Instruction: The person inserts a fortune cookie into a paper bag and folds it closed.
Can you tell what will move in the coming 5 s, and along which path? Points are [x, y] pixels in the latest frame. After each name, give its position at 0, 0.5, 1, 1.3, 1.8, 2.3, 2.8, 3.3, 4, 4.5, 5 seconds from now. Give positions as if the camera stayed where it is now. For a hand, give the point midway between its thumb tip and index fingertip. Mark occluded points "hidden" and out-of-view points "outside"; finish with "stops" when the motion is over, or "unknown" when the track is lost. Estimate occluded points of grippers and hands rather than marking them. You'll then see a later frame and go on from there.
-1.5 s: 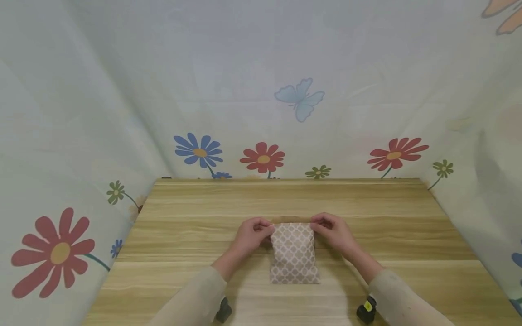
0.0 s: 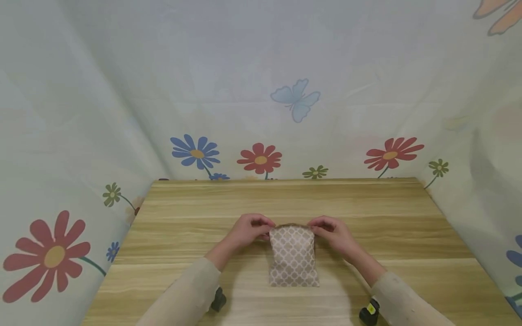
left hand: [268, 225] [272, 226] [273, 232] [273, 232] [275, 230] [276, 229] [277, 232] [277, 231] stops
right hand: [304, 226] [302, 227] [302, 228] [304, 226] [288, 223] [283, 231] [283, 232] [288, 234] [292, 233] [300, 232] [295, 230]

